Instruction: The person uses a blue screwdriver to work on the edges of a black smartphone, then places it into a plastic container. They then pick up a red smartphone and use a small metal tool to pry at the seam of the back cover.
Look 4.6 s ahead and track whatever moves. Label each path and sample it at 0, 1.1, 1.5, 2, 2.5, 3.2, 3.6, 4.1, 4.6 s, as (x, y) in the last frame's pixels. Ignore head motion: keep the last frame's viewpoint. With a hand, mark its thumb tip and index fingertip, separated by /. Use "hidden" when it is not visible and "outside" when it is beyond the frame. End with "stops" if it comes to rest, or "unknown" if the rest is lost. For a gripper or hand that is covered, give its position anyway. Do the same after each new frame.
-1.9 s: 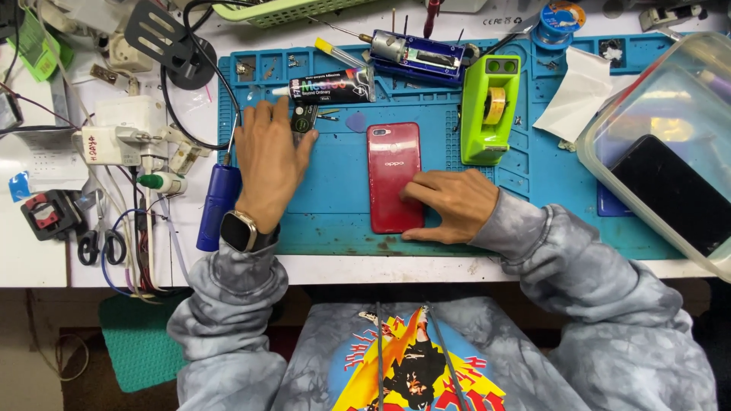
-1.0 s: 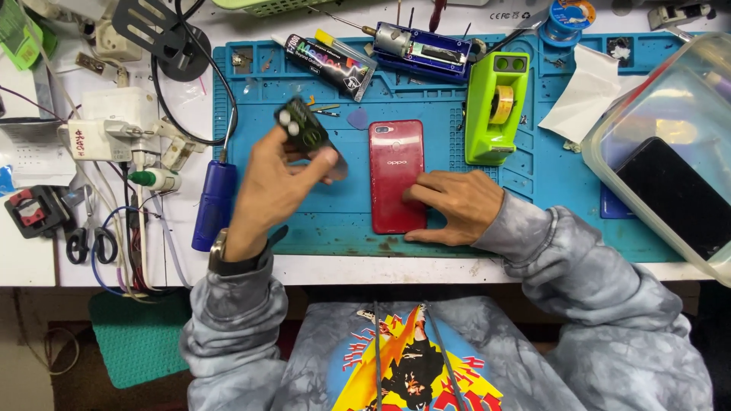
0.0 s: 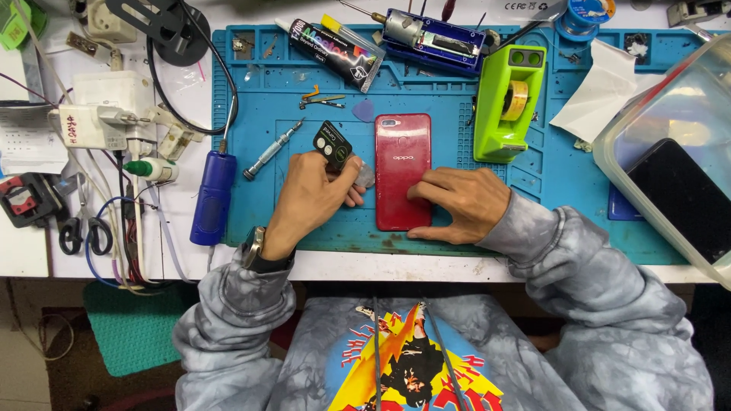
red smartphone: (403, 172) (403, 172) (403, 172) (403, 172) (403, 172) (376, 156) (381, 158) (422, 124) (430, 120)
metal pry tool with black card handle: (342, 153) (343, 159) (343, 159) (342, 153) (322, 150) (291, 162) (283, 153) (334, 106) (359, 143)
left hand: (361, 160)/(358, 187) (361, 170)/(361, 190) (361, 169)/(360, 190) (359, 159)/(362, 178) (338, 152)/(336, 169) (307, 145)/(323, 148) (310, 141)/(304, 139) (337, 105)/(316, 107) (375, 140)/(376, 150)
right hand: (407, 232)/(410, 201) (407, 233)/(409, 200) (407, 234)/(409, 201) (402, 224)/(407, 190) (398, 207)/(418, 160) (376, 211)/(392, 100) (389, 163)/(388, 165) (417, 153)/(414, 124) (420, 148)/(425, 116)

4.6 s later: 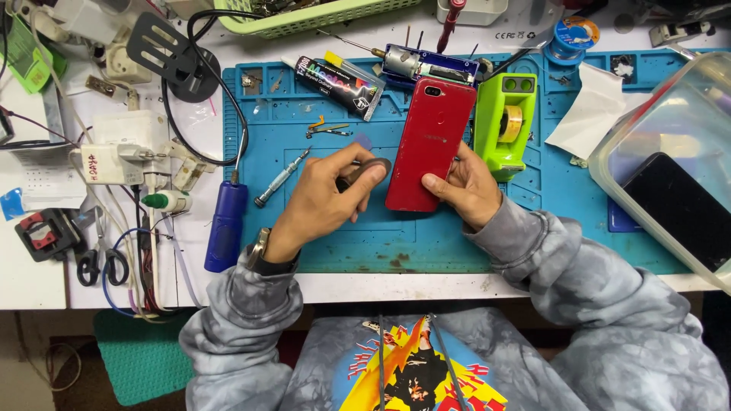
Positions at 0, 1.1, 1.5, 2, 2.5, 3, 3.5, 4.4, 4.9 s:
red smartphone: (431, 145) (430, 147) (429, 147) (420, 157) (421, 156) (417, 163) (419, 161) (424, 155) (421, 155)
metal pry tool with black card handle: (365, 174) (365, 179) (364, 181) (362, 187) (365, 188) (367, 195) (370, 195) stops
left hand: (381, 171)/(382, 180) (380, 169)/(385, 178) (380, 176)/(384, 190) (377, 185)/(375, 201) (379, 183)/(380, 199) (384, 193)/(383, 210) (388, 188)/(386, 206) (384, 191)/(383, 207) (386, 194)/(388, 210)
right hand: (423, 173)/(426, 143) (421, 176)/(428, 138) (419, 177)/(428, 139) (414, 186)/(419, 145) (415, 184)/(417, 148) (414, 188)/(413, 155) (415, 188)/(414, 151) (420, 179)/(424, 145) (420, 177)/(422, 146)

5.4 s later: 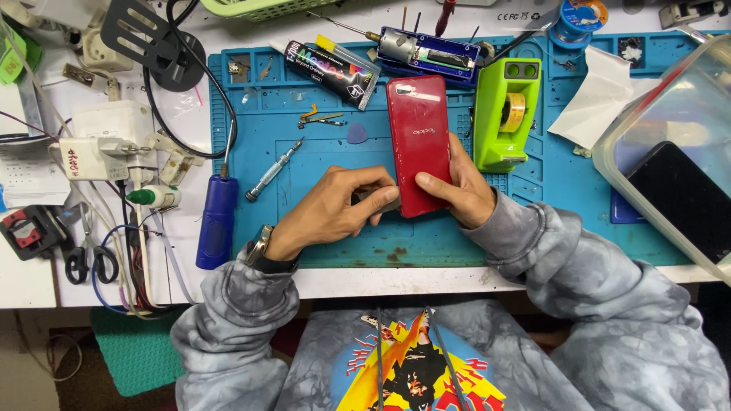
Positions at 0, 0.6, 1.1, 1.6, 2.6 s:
metal pry tool with black card handle: (378, 200) (379, 203) (381, 204) (382, 206) (315, 149)
left hand: (394, 191)/(392, 208) (394, 193)/(389, 211) (396, 192)/(395, 210) (400, 194)/(399, 212) (321, 142)/(330, 152)
right hand: (417, 175)/(418, 132) (416, 175)/(419, 138) (406, 227)/(412, 134) stops

